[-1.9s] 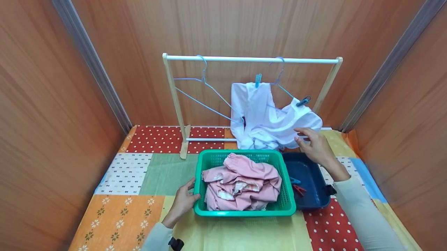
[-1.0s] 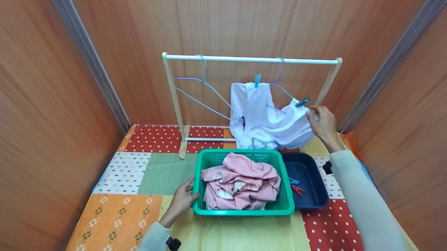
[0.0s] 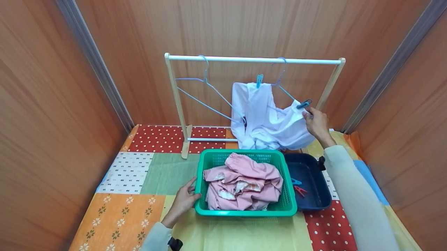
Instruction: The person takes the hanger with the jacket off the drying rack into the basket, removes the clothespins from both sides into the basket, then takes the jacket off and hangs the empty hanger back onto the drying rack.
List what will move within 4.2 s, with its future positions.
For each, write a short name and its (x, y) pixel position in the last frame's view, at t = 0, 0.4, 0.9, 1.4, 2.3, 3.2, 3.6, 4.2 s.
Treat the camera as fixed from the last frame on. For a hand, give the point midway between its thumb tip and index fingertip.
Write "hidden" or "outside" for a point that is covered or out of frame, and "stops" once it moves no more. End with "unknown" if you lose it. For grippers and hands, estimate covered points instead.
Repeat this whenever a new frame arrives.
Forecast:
white jacket: (270, 120) (270, 119) (270, 116) (267, 118) (262, 126) (259, 132) stops
light blue wire hanger: (277, 95) (278, 93) (281, 88) (278, 92) (270, 110) (260, 124) (257, 129) (253, 133)
dark teal clothespin: (304, 105) (305, 104) (310, 101) (309, 103) (301, 121) (291, 133) (288, 139) (285, 144)
turquoise clothespin: (259, 81) (260, 79) (265, 73) (259, 76) (252, 96) (243, 114) (241, 120) (237, 126)
right hand: (301, 111) (302, 111) (306, 108) (305, 110) (299, 127) (290, 139) (287, 144) (284, 149)

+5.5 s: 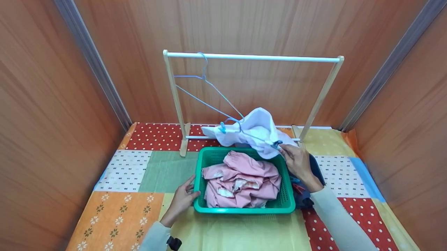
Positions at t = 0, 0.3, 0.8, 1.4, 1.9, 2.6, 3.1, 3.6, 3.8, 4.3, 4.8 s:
white jacket: (253, 133) (249, 135) (242, 140) (241, 148) (240, 152) stops
light blue wire hanger: (241, 135) (240, 135) (235, 140) (237, 149) (238, 150) stops
dark teal clothespin: (277, 144) (277, 144) (275, 148) (276, 152) (272, 152) stops
turquoise clothespin: (223, 128) (219, 128) (210, 133) (212, 145) (215, 145) (217, 151) stops
left hand: (194, 183) (194, 183) (194, 183) (194, 183) (194, 183) (194, 183) (191, 179) (197, 163) (203, 158) (206, 157) (206, 157)
right hand: (276, 148) (277, 148) (274, 152) (276, 159) (272, 161) (268, 161) stops

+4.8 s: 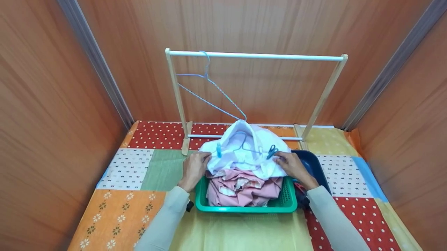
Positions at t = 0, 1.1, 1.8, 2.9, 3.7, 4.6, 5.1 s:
dark teal clothespin: (272, 151) (271, 152) (272, 154) (297, 156) (307, 167) hidden hidden
right hand: (270, 158) (269, 149) (272, 152) (292, 153) (300, 166) (299, 166) (292, 155)

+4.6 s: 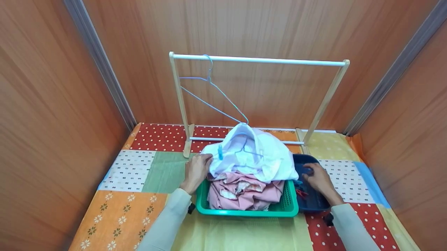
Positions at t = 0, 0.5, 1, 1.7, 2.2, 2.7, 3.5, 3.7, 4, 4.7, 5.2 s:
right hand: (301, 170) (293, 159) (270, 156) (236, 159) (223, 155) (216, 148) (212, 151) (212, 151) (213, 152) (210, 150) (214, 155)

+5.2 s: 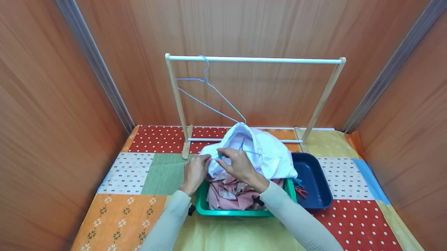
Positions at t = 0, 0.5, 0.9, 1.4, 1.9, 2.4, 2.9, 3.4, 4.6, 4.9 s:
turquoise clothespin: (220, 155) (240, 157) (260, 154) (283, 153) (298, 156) (306, 161) (307, 168) (308, 171) hidden hidden
right hand: (213, 156) (233, 157) (253, 155) (276, 152) (292, 154) (300, 159) (300, 166) (301, 169) (272, 153) (263, 153)

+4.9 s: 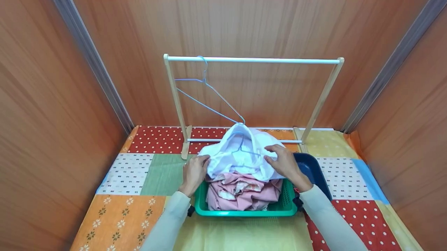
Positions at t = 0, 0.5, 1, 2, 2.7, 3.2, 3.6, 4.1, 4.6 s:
right hand: (261, 153) (254, 156) (253, 156) (270, 158) (285, 157) (288, 159) (288, 162) (287, 159) (280, 158)

